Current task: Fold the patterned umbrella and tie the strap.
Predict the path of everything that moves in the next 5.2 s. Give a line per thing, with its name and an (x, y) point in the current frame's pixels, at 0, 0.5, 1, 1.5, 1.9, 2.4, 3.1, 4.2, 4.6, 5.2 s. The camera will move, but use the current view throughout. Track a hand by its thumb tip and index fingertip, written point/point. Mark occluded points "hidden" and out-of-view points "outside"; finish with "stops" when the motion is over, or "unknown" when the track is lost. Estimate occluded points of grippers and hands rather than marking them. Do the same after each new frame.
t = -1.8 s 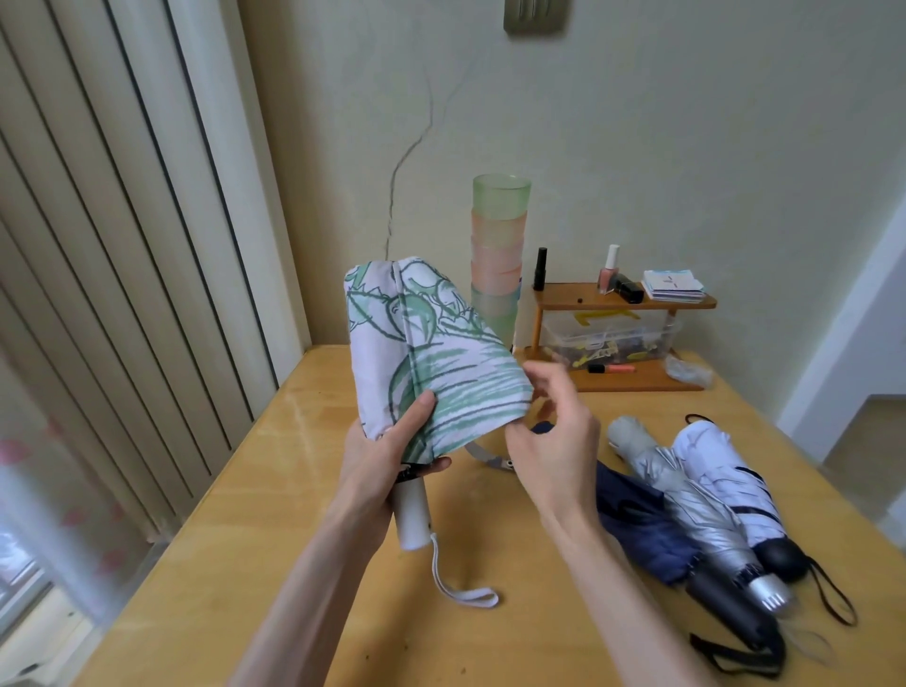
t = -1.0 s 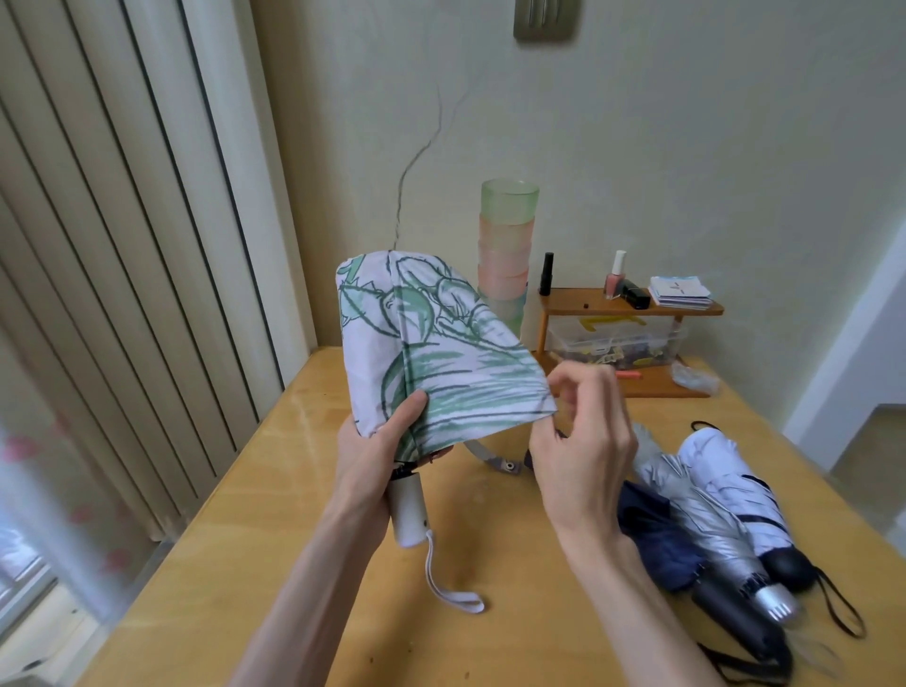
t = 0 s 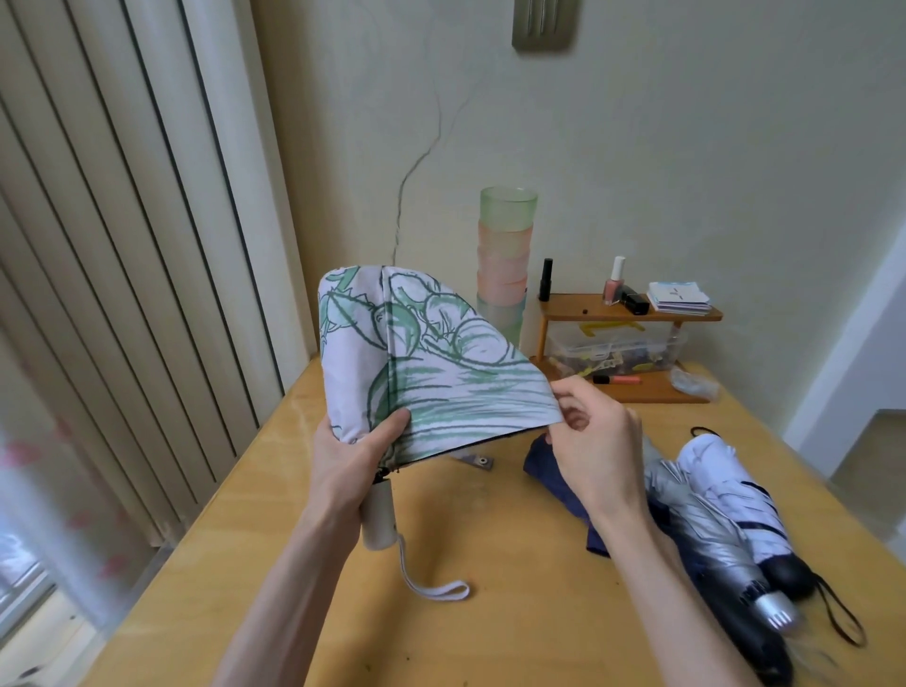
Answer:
white folding umbrella with green floral pattern: (382, 385) (385, 395) (420, 418) (394, 428) (385, 424) (389, 426) (389, 405) (381, 400) (383, 396) (392, 392)
left hand: (408, 414)/(384, 401) (401, 449)/(382, 405) (410, 471)/(408, 425) (386, 474)/(379, 435) (375, 469)/(369, 431) (379, 478)/(370, 428) (392, 463)/(368, 407) (365, 462)/(353, 383) (370, 459)/(355, 380) (398, 434)/(372, 390)
right hand: (544, 397)/(542, 394) (506, 425)/(514, 345) (497, 437)/(495, 418) (516, 447)/(547, 461) (529, 458)/(525, 458) (534, 436)/(532, 445) (534, 393)/(537, 384) (558, 418)/(565, 421) (534, 384)/(524, 380) (522, 379)/(553, 430)

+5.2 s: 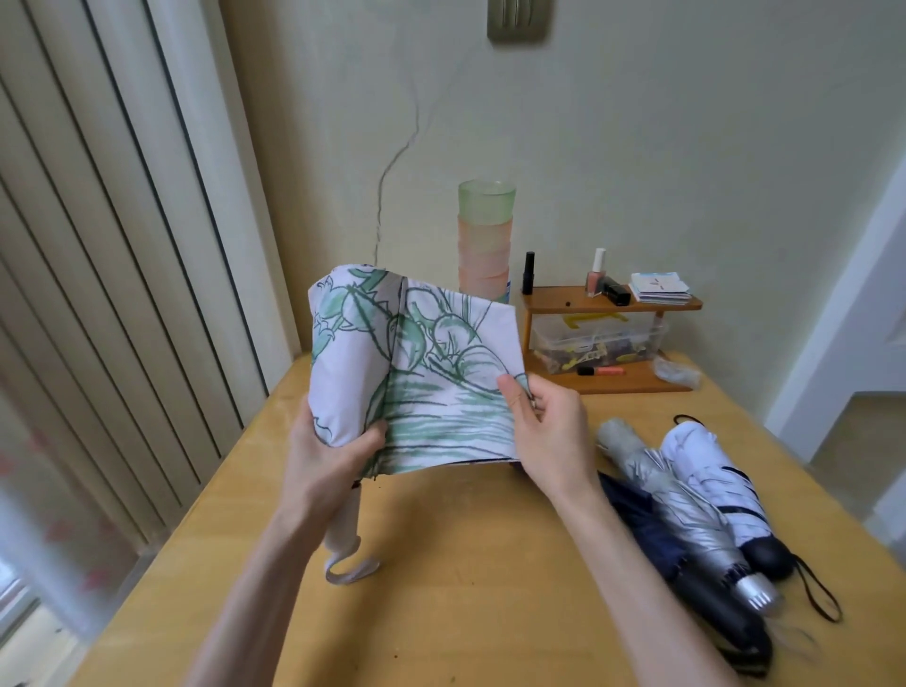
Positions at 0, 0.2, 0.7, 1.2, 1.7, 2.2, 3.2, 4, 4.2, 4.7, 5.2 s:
white folding umbrella with green floral pattern: (372, 390) (385, 397) (412, 415) (419, 398) (447, 404) (472, 383) (408, 388) (398, 397) (387, 393) (379, 391) (372, 389)
left hand: (380, 432)/(353, 389) (398, 438)/(373, 405) (430, 487)/(428, 441) (461, 455)/(458, 433) (481, 488)/(465, 416) (477, 457)/(350, 327) (436, 416)/(435, 418) (426, 419)/(421, 408) (412, 420)/(409, 408) (402, 425)/(387, 405) (410, 438)/(398, 419)
right hand: (503, 373)/(535, 422) (515, 349)/(537, 400) (456, 308)/(449, 272) (442, 253)/(433, 202) (455, 276)/(472, 298) (489, 261)/(508, 285) (441, 410)/(443, 318) (504, 394)/(500, 393) (542, 385)/(544, 371) (547, 392)/(553, 370) (528, 406)/(526, 370)

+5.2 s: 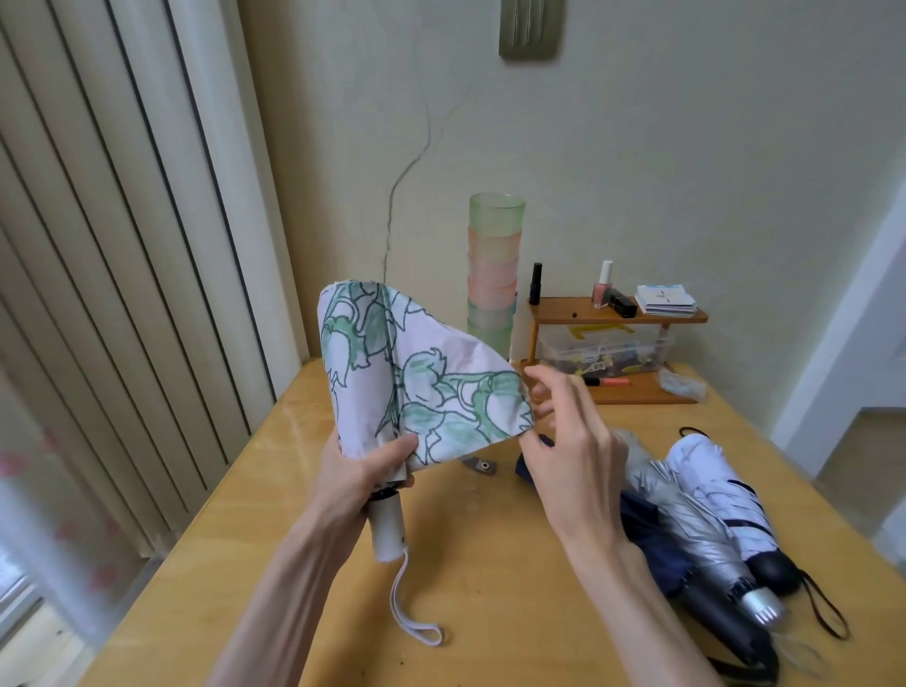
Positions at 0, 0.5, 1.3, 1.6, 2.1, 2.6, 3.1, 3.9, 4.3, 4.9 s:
white folding umbrella with green floral pattern: (382, 397) (389, 396) (407, 423) (423, 437) (406, 435) (395, 436) (385, 440) (395, 423) stops
left hand: (419, 445)/(407, 427) (414, 437)/(393, 411) (394, 487)/(396, 437) (399, 496)/(409, 454) (389, 494)/(391, 442) (377, 497)/(379, 446) (362, 494)/(370, 446) (397, 488)/(383, 431) (389, 490)/(386, 425) (380, 491)/(376, 424)
right hand: (535, 416)/(534, 381) (533, 422)/(538, 388) (491, 436)/(473, 370) (467, 456)/(473, 442) (514, 461)/(513, 454) (539, 455)/(533, 442) (541, 428)/(528, 426) (526, 397)/(530, 376) (527, 434)/(525, 438) (530, 436)/(550, 429)

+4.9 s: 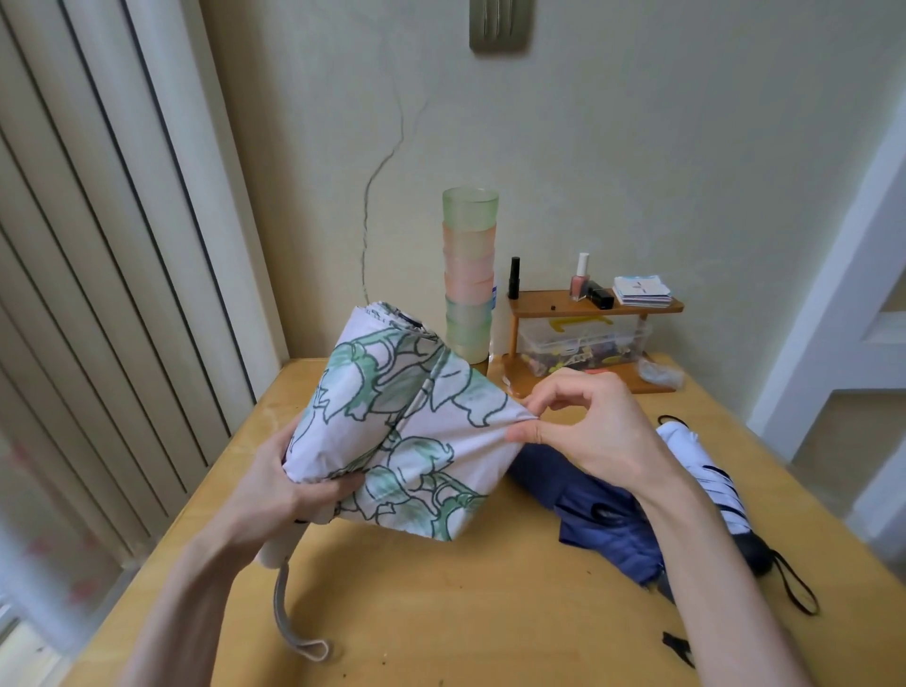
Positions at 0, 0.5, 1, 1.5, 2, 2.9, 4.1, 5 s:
left hand: (357, 491)/(353, 424) (353, 490)/(344, 422) (359, 497)/(353, 428) (353, 493)/(345, 435) (370, 499)/(362, 443) (370, 495)/(361, 438) (370, 493)/(363, 432) (379, 479)/(365, 434)
right hand: (505, 430)/(526, 422) (497, 389)/(493, 393) (482, 414)/(479, 388) (513, 392)/(504, 387) (497, 398)/(493, 393) (495, 407)/(493, 420) (518, 409)/(518, 420) (503, 390)/(506, 390)

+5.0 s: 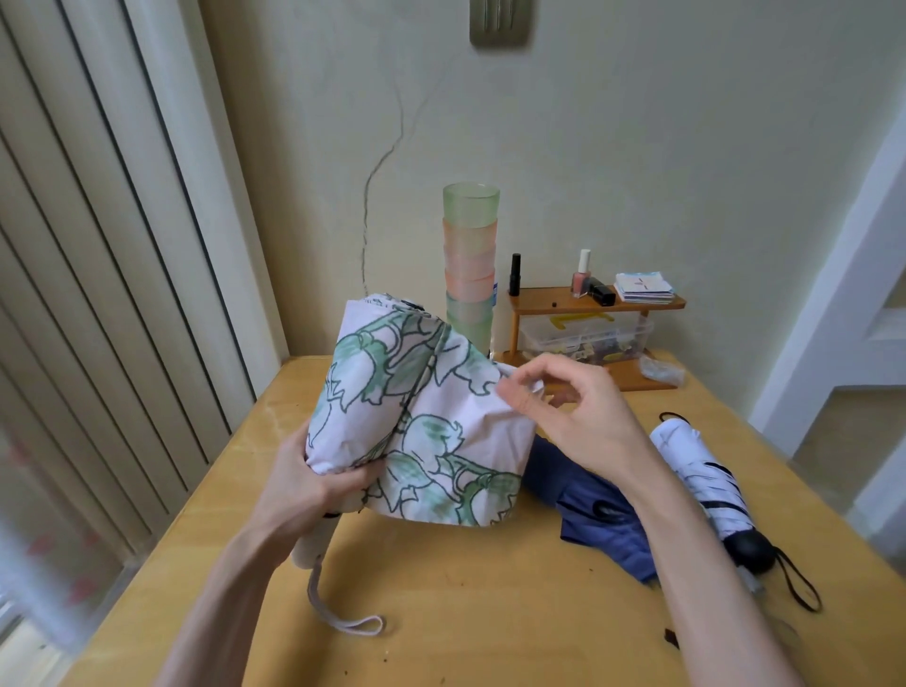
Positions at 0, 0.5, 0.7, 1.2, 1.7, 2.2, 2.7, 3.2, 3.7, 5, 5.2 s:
white folding umbrella with green floral pattern: (379, 418) (382, 411) (365, 402) (349, 398) (329, 388) (376, 398) (390, 404) (395, 405) (415, 421) (401, 410) (401, 411)
left hand: (380, 477)/(366, 431) (389, 464)/(376, 432) (388, 450)/(373, 421) (377, 430)/(358, 413) (351, 430)/(329, 409) (381, 463)/(364, 426) (396, 450)/(377, 421) (409, 448)/(386, 419) (454, 490)/(450, 479) (409, 468)/(403, 481) (416, 468)/(409, 476)
right hand: (505, 388)/(507, 388) (507, 381)/(513, 343) (473, 474)/(492, 337) (502, 398)/(506, 356) (479, 391)/(488, 350) (512, 365)/(508, 364) (549, 339)/(533, 347) (527, 354)/(515, 363) (377, 303)/(368, 285) (416, 295)/(439, 293) (413, 306)/(434, 295)

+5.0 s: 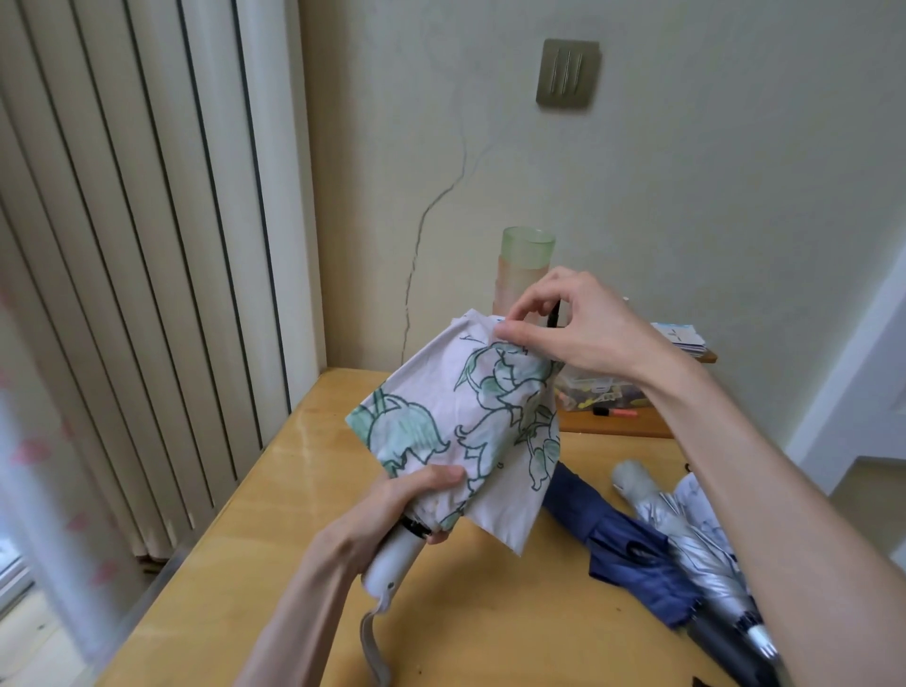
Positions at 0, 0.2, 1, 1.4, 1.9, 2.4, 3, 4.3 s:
white folding umbrella with green floral pattern: (467, 432) (466, 433) (476, 431) (482, 442) (481, 442) (486, 438) (497, 420) (472, 409)
left hand: (473, 487)/(461, 499) (477, 488)/(467, 494) (481, 506)/(453, 504) (485, 527)/(460, 523) (456, 530)/(439, 519) (473, 517)/(461, 512) (504, 490)/(479, 398) (470, 456)/(426, 375)
right hand: (491, 329)/(508, 329) (488, 339)/(503, 330) (498, 322)/(510, 341) (479, 313)/(511, 350) (495, 347)/(484, 330) (503, 342)/(506, 339) (480, 327)/(492, 300) (517, 349)/(521, 345)

